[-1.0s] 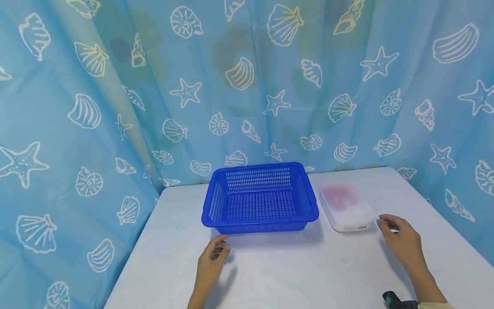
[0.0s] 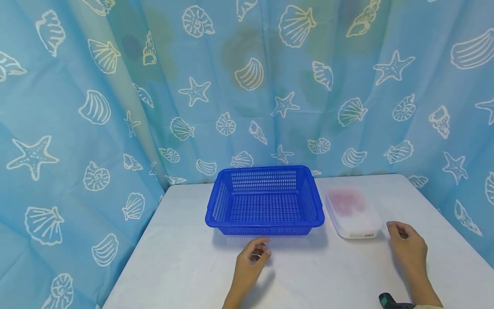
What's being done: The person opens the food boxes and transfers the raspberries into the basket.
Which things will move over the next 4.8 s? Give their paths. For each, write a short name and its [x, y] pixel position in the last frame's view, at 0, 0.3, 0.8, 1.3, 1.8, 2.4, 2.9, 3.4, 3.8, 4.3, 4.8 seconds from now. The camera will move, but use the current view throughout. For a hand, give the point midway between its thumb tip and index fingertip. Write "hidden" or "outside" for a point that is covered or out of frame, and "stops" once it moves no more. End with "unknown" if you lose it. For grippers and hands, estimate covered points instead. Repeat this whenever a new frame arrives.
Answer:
left hand: [272, 241] [281, 242] [298, 244] [308, 245] [317, 242] [325, 237] [330, 234] [336, 229] [339, 225] stops
right hand: [391, 221] [389, 221] [386, 222] [386, 223] [387, 224] [386, 226] stops

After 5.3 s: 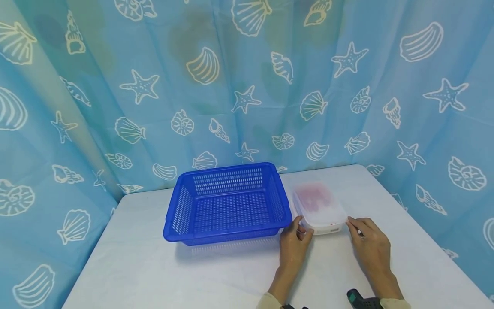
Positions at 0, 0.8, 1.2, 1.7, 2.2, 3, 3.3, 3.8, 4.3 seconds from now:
translucent plastic box lid: [320, 203] [321, 202] [328, 199] [344, 195] [361, 195] [370, 200] [369, 201] [364, 206] [360, 207]
right hand: [349, 219] [348, 217] [352, 214] [359, 213] [367, 217] [364, 219] [363, 220] [354, 224] [352, 223]

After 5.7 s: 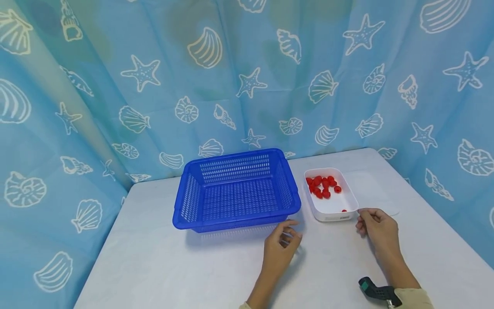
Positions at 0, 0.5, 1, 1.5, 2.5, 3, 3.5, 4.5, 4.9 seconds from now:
left hand: [301, 226] [289, 231] [272, 232] [250, 232] [215, 224] [204, 221] [187, 216] [184, 208] [184, 207]
right hand: [361, 208] [361, 202] [353, 201] [348, 200] [338, 198] [338, 199] [337, 199] [331, 194] [331, 194]

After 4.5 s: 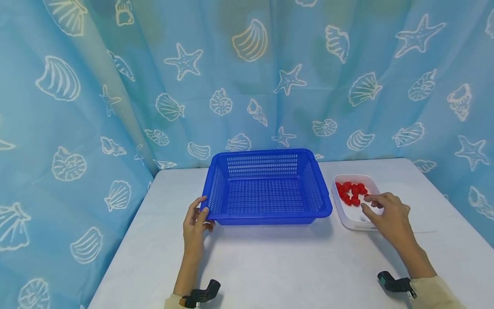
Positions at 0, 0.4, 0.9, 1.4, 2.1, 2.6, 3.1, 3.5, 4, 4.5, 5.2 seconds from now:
red raspberry: [356, 203] [356, 203] [356, 203] [356, 201] [356, 198] [353, 190] [334, 186] [321, 186] [307, 187] [303, 212] [303, 212]
right hand: [363, 202] [363, 202] [356, 201] [356, 203] [358, 200] [355, 192] [336, 186] [322, 186] [307, 186] [306, 184] [333, 188]

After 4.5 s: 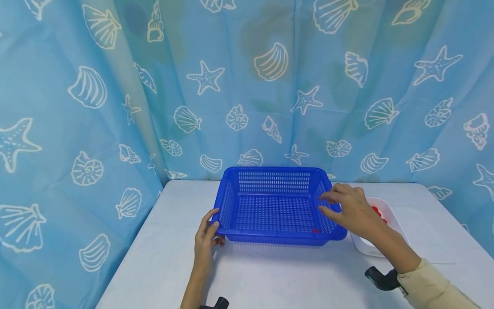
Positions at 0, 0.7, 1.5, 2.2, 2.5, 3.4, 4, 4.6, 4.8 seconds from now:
red raspberry: hidden hidden hidden [368, 219] [368, 219] [368, 221] [368, 221] [366, 211] [361, 208]
right hand: [321, 202] [348, 208] [364, 212] [361, 221] [363, 223] [362, 226] [369, 223] [367, 213] [364, 210]

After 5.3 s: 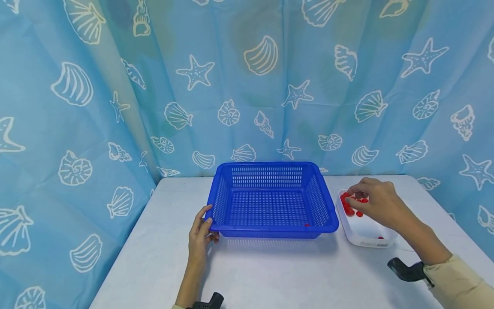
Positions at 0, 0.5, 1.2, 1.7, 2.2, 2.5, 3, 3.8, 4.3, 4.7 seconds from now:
red raspberry: [345, 196] [338, 194] [326, 193] [312, 224] stops
right hand: [347, 197] [341, 196] [326, 195] [325, 195] [346, 199] [361, 202] [371, 208] [369, 213] [372, 215] [372, 216]

